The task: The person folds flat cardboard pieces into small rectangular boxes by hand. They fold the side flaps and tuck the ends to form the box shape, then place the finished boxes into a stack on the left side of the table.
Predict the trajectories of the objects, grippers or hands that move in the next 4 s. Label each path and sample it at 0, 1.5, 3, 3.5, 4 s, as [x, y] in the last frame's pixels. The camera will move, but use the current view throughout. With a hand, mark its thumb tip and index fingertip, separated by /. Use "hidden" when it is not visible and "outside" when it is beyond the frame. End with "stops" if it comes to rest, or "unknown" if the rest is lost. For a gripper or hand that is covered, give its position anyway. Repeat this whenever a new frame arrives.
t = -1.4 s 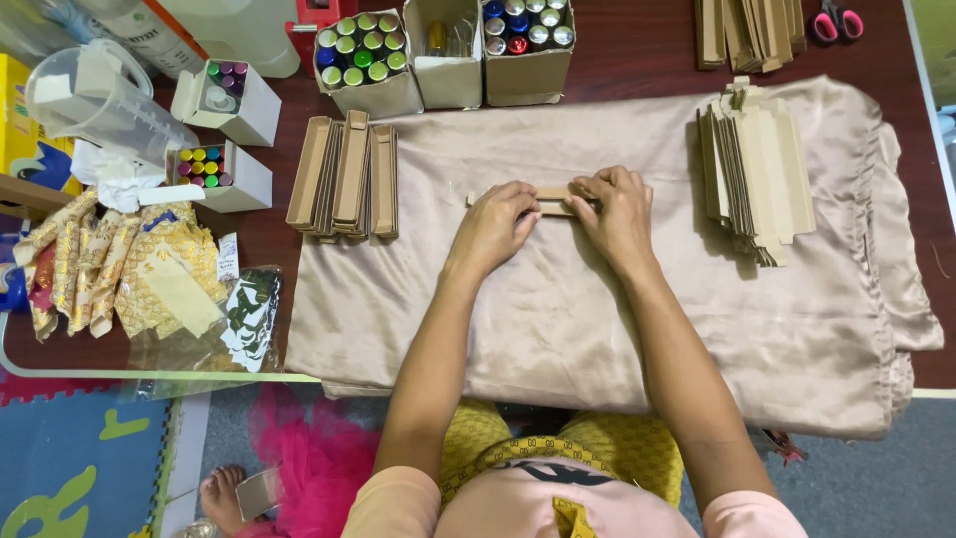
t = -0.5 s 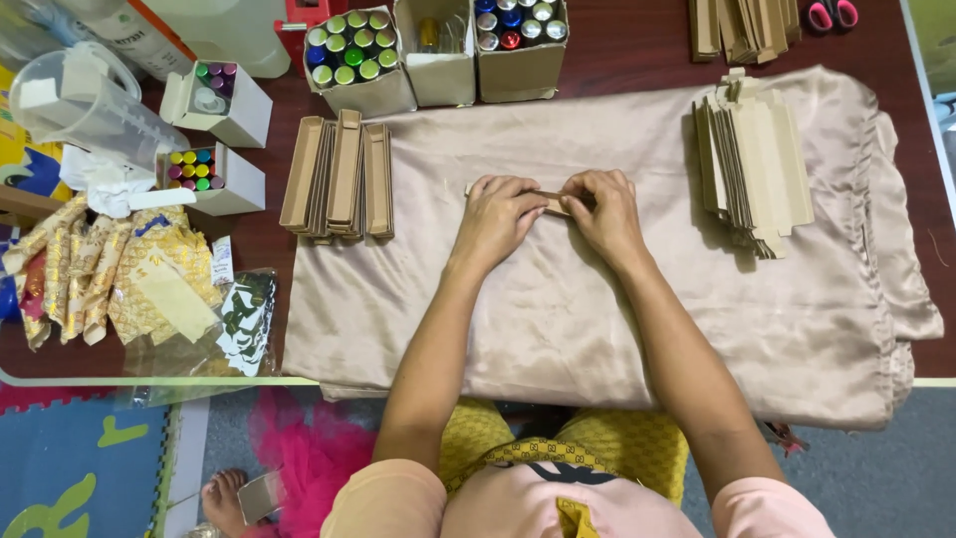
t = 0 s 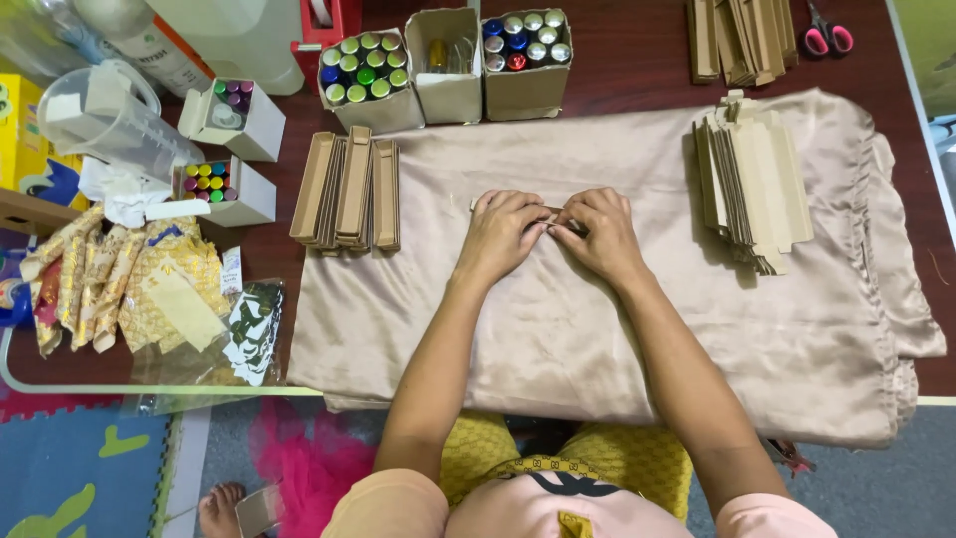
narrow brown cardboard box: [548, 218] [544, 216] [548, 241] [548, 254] [548, 254]
left hand: [542, 230]/[547, 218] [539, 230]/[539, 223] [544, 236]/[551, 204] [546, 247]/[541, 195] [543, 231]/[530, 191]
right hand: [553, 232]/[561, 226] [552, 231]/[559, 224] [558, 226]/[556, 215] [553, 233]/[556, 187] [555, 227]/[561, 185]

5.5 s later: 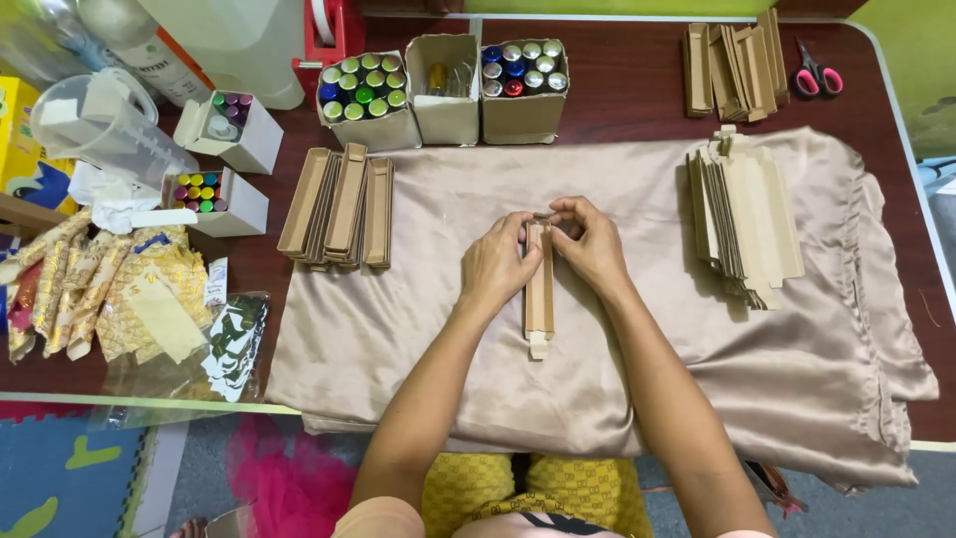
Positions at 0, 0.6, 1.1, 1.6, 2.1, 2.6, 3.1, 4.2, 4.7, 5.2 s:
narrow brown cardboard box: [538, 284] [552, 279] [569, 278] [529, 278] [536, 273] [536, 279] [547, 283] [559, 223] [539, 228] [534, 262]
left hand: [532, 246]/[529, 215] [528, 246]/[535, 221] [542, 250]/[535, 219] [529, 239]/[529, 210] [529, 238]/[531, 215] [531, 240]/[537, 219] [529, 241]/[538, 222] [532, 254]/[528, 230] [538, 268]/[536, 222] [532, 256]/[525, 217]
right hand: [552, 232]/[550, 205] [551, 228]/[545, 201] [551, 227]/[544, 202] [552, 227]/[550, 197] [552, 228]/[546, 212] [546, 228]/[545, 218] [546, 226]/[542, 220] [545, 242]/[539, 231] [555, 217]/[564, 202] [543, 239]/[548, 209]

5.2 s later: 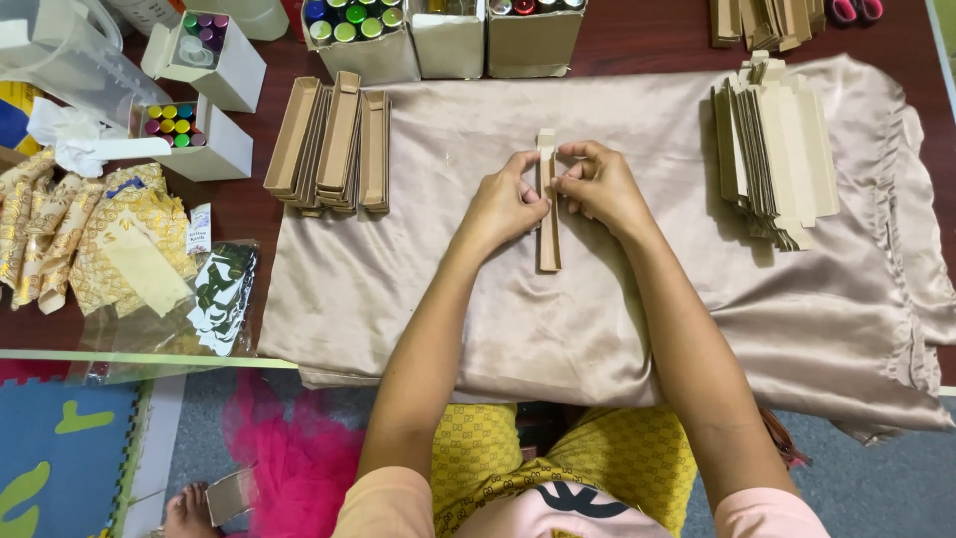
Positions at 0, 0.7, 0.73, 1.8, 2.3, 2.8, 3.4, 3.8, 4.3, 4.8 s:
narrow brown cardboard box: [547, 211] [550, 218] [549, 218] [550, 223] [551, 225] [552, 231] [554, 230] [543, 225] [548, 188] [546, 183]
left hand: [546, 202]/[537, 161] [548, 216]/[541, 164] [548, 216]/[541, 164] [544, 219]/[530, 161] [543, 219]/[535, 167] [552, 225]/[549, 172] [547, 225]/[548, 171] [525, 192]/[538, 164] [529, 200]/[545, 167] [532, 195]/[531, 191]
right hand: [557, 185]/[562, 153] [558, 194]/[548, 162] [558, 194]/[548, 162] [557, 179]/[557, 152] [563, 168]/[552, 166] [556, 181]/[556, 176] [564, 168]/[555, 164] [536, 208]/[553, 183] [546, 208]/[549, 181] [555, 197]/[561, 190]

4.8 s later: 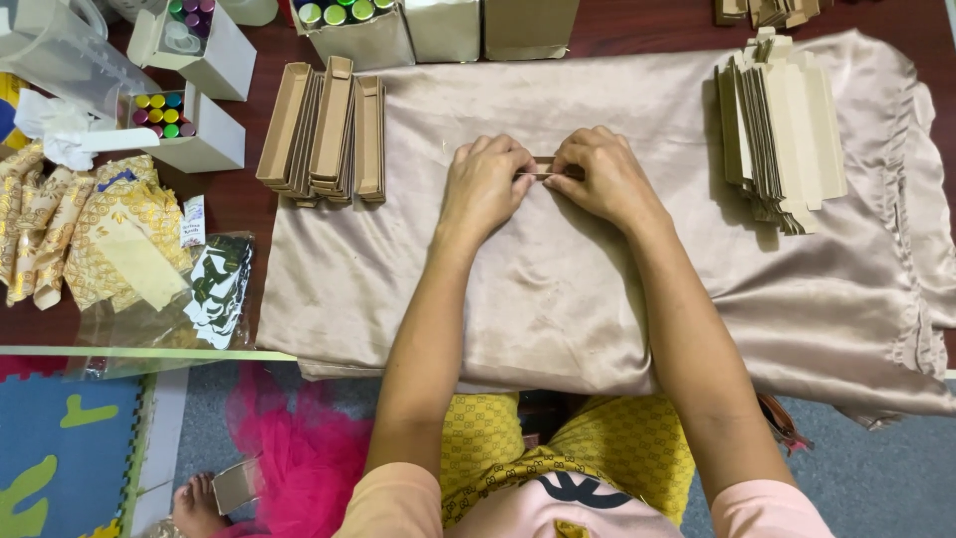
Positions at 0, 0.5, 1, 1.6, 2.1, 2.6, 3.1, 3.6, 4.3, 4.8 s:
narrow brown cardboard box: [544, 167] [546, 163] [507, 158] [544, 124] [561, 147] [538, 159] [537, 168] [525, 146] [561, 162] [538, 152]
left hand: [529, 181]/[529, 176] [531, 178]/[532, 174] [529, 187]/[537, 178] [538, 197]/[539, 170] [516, 183]/[517, 172] [515, 179]/[514, 170] [518, 176]/[522, 169] [534, 169]/[529, 159] [523, 186]/[532, 176] [499, 164]/[510, 154]
right hand: [553, 182]/[559, 174] [559, 181]/[566, 165] [551, 202]/[556, 187] [549, 196]/[554, 165] [556, 176]/[559, 158] [557, 176]/[562, 168] [553, 188]/[561, 180] [545, 187]/[542, 171] [605, 146]/[603, 137] [573, 176]/[573, 165]

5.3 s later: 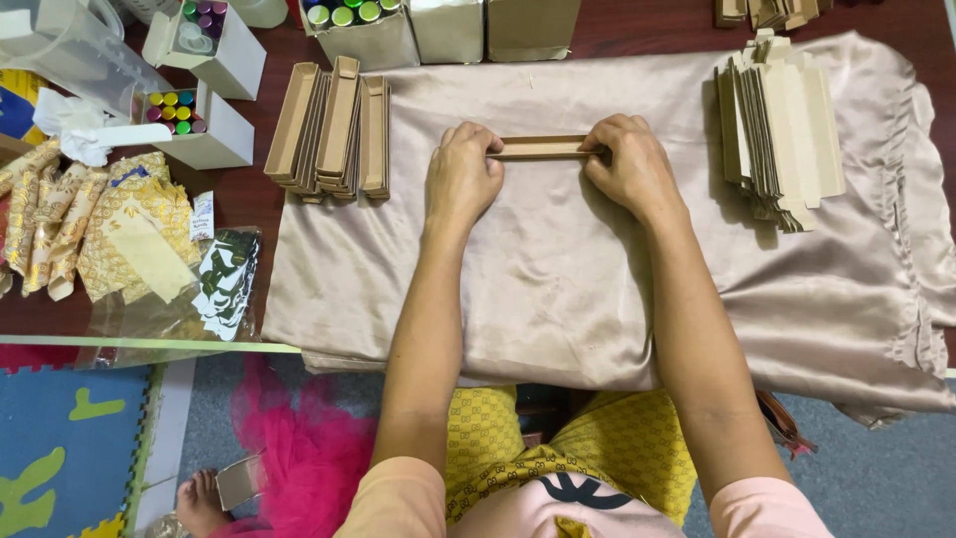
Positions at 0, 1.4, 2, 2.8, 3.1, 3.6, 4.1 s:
narrow brown cardboard box: [542, 148] [556, 175] [545, 158] [504, 168] [530, 136] [561, 127] [543, 150]
left hand: [491, 164]/[498, 153] [523, 179]/[530, 174] [518, 174]/[520, 168] [539, 185]/[542, 175] [534, 180]/[539, 171] [546, 184]/[540, 170] [505, 169]/[505, 163]
right hand: [588, 163]/[586, 152] [550, 179]/[547, 162] [576, 172]/[568, 162] [566, 186]/[567, 179] [551, 197]/[557, 191] [554, 179]/[555, 157] [579, 162]/[584, 154]

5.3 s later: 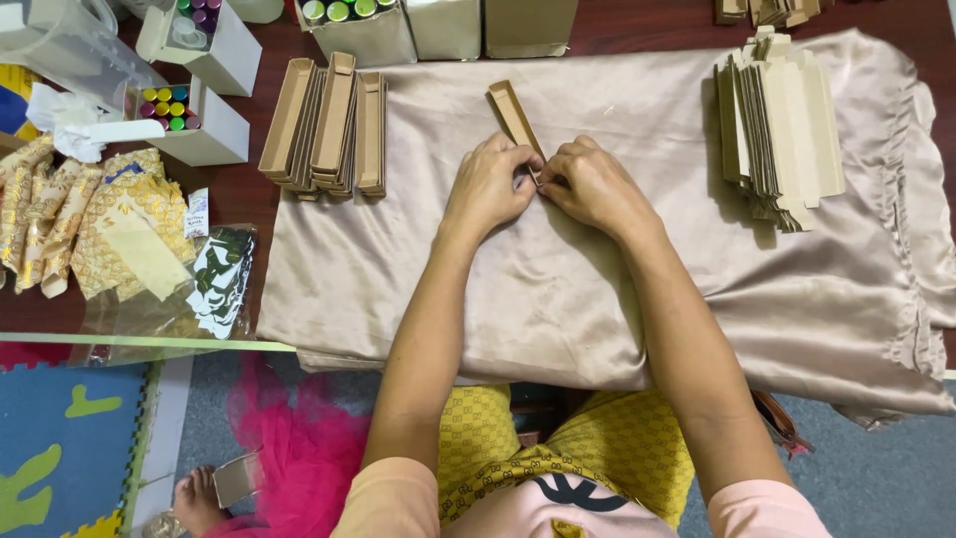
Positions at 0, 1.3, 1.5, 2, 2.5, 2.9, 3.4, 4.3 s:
narrow brown cardboard box: [518, 133] [532, 147] [531, 148] [538, 155] [539, 161] [541, 154] stops
left hand: [529, 183]/[535, 169] [465, 162]/[483, 155] [476, 161]/[485, 152] [516, 171]/[512, 164] [532, 179]/[528, 173] [517, 172]/[516, 168] [507, 171]/[513, 164] [522, 175]/[526, 168]
right hand: [546, 191]/[550, 185] [578, 154]/[575, 147] [578, 163]/[577, 152] [564, 169]/[566, 161] [550, 177]/[554, 169] [564, 168]/[568, 159] [581, 164]/[585, 156] [565, 169]/[566, 157]

